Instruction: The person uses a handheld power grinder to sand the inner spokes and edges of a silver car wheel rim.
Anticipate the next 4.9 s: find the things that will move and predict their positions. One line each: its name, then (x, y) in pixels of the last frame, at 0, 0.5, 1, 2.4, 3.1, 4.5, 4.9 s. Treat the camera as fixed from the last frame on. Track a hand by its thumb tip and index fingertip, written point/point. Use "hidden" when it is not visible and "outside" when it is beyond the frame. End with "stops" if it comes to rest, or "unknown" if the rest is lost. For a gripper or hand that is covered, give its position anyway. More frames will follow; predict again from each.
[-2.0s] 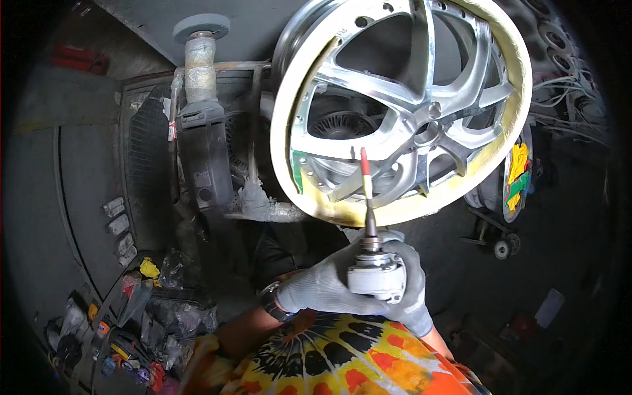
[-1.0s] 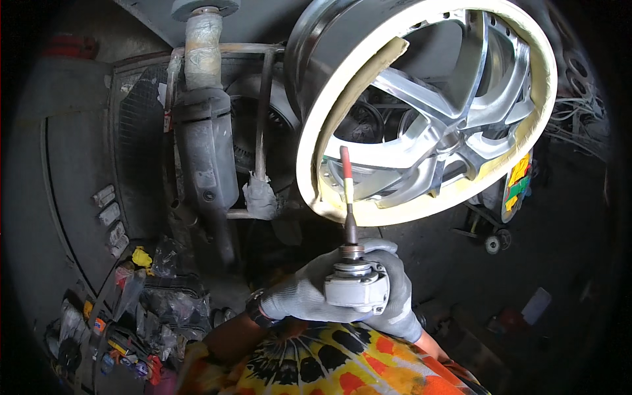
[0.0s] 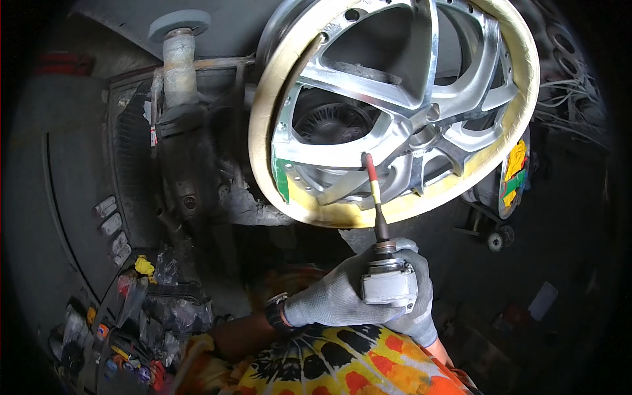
handheld power grinder with red sanding tip: (387, 276) (362, 280) (309, 280) (303, 282) (326, 290) (303, 284) (344, 285)
left hand: (399, 317)/(411, 245) (372, 323)/(389, 249) (327, 323)/(342, 246) (321, 327)/(335, 255) (336, 330)/(359, 256) (323, 325)/(337, 251) (354, 324)/(374, 251)
right hand: (369, 295)/(394, 256) (346, 305)/(374, 260) (312, 305)/(323, 256) (304, 309)/(318, 257) (319, 314)/(339, 269) (305, 305)/(318, 258) (333, 306)/(355, 264)

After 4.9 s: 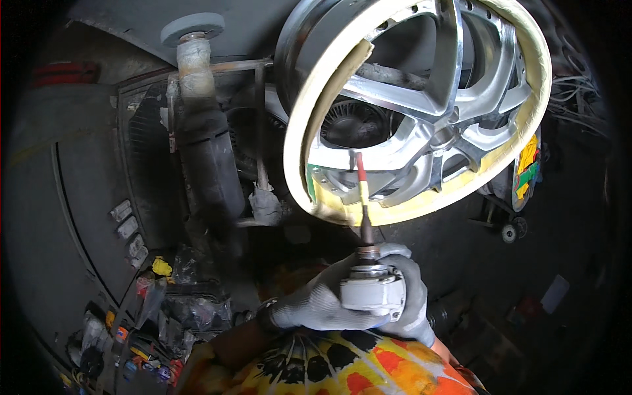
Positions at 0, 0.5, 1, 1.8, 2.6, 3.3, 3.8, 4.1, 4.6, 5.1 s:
handheld power grinder with red sanding tip: (372, 282) (353, 285) (360, 286) (331, 280) (442, 268) (481, 296) (412, 346) (419, 340) (464, 278) (464, 258)
left hand: (383, 319)/(401, 250) (365, 325)/(384, 255) (377, 317)/(389, 248) (345, 313)/(356, 253) (437, 309)/(439, 238) (433, 317)/(446, 283) (346, 327)/(336, 310) (364, 360)/(360, 330) (465, 314)/(472, 244) (478, 278)/(479, 224)
right hand: (361, 302)/(382, 262) (344, 304)/(364, 264) (351, 301)/(369, 260) (333, 293)/(344, 258) (417, 290)/(441, 244) (445, 356)/(461, 296) (393, 355)/(416, 340) (401, 350)/(423, 334) (451, 291)/(467, 259) (458, 268)/(464, 233)

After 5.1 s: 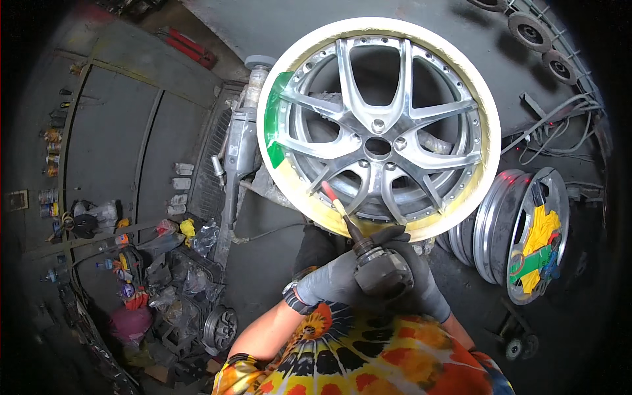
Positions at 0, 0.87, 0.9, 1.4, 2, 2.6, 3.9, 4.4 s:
handheld power grinder with red sanding tip: (378, 269) (349, 253) (347, 255) (374, 237) (356, 242) (345, 251) (331, 245) (302, 240)
left hand: (387, 297)/(402, 235) (325, 282)/(358, 257) (324, 285)/(353, 262) (361, 256)/(377, 235) (334, 259)/(357, 239) (316, 268)/(359, 239) (307, 253)/(329, 237) (285, 255)/(315, 235)
right hand: (376, 287)/(386, 243) (339, 275)/(361, 236) (336, 275)/(357, 236) (355, 266)/(384, 230) (335, 273)/(367, 235) (320, 277)/(356, 244) (311, 268)/(346, 243) (288, 261)/(319, 228)

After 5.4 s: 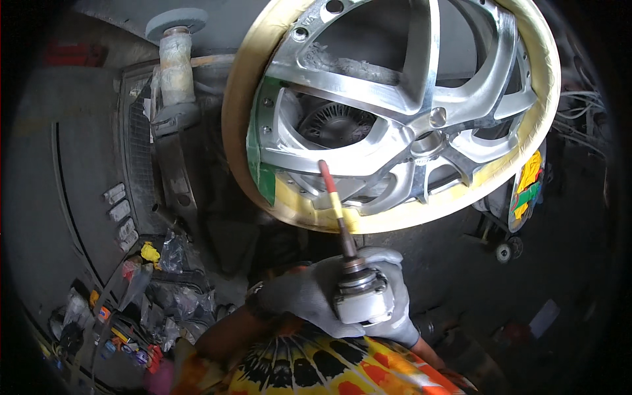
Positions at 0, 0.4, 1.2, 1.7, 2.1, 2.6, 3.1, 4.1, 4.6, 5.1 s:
handheld power grinder with red sanding tip: (360, 290) (398, 286) (362, 291) (392, 285) (359, 289) (399, 284) (350, 289) (356, 291) (394, 284) (364, 289)
left hand: (361, 331)/(391, 282) (397, 319)/(415, 298) (363, 330)/(395, 289) (388, 317)/(409, 287) (361, 324)/(384, 286) (399, 316)/(422, 281) (348, 328)/(384, 268) (352, 327)/(380, 266) (390, 323)/(423, 283) (370, 324)/(393, 279)
right hand: (344, 307)/(368, 264) (373, 306)/(400, 261) (346, 306)/(369, 262) (368, 304)/(395, 262) (344, 303)/(363, 260) (373, 298)/(400, 259) (336, 293)/(354, 258) (338, 300)/(359, 262) (369, 301)/(395, 261) (349, 301)/(368, 259)

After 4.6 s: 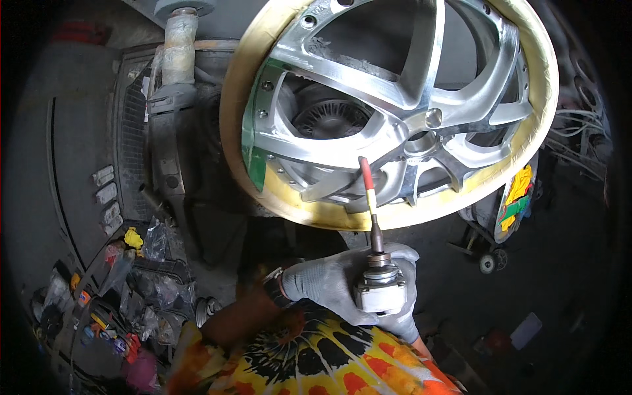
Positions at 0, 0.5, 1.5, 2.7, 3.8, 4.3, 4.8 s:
handheld power grinder with red sanding tip: (381, 282) (351, 284) (354, 285) (411, 268) (396, 271) (434, 254) (406, 268)
left hand: (376, 320)/(410, 282) (356, 320)/(381, 275) (354, 325)/(379, 284) (414, 304)/(436, 270) (401, 310)/(417, 242) (437, 294)/(459, 248) (407, 309)/(432, 244)
right hand: (354, 299)/(383, 260) (334, 296)/(357, 255) (335, 303)/(361, 259) (389, 287)/(412, 245) (379, 290)/(398, 244) (408, 278)/(431, 232) (386, 289)/(408, 242)

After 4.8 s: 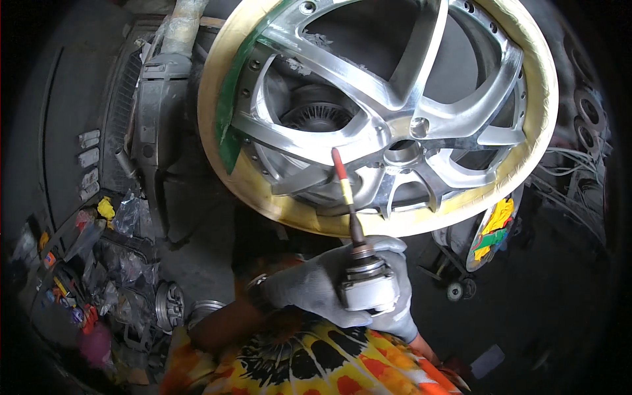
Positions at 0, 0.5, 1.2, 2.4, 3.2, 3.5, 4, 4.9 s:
handheld power grinder with red sanding tip: (368, 278) (391, 269) (348, 278) (355, 277) (362, 278) (366, 278) (384, 273) (399, 269)
left hand: (363, 321)/(399, 257) (389, 311)/(415, 284) (343, 318)/(366, 266) (353, 316)/(371, 262) (362, 317)/(383, 266) (378, 320)/(400, 279) (386, 310)/(419, 267) (392, 312)/(419, 269)
right hand: (345, 298)/(374, 252) (365, 288)/(394, 245) (330, 296)/(352, 249) (337, 294)/(359, 247) (343, 292)/(367, 250) (346, 293)/(367, 251) (361, 286)/(386, 248) (372, 288)/(400, 245)

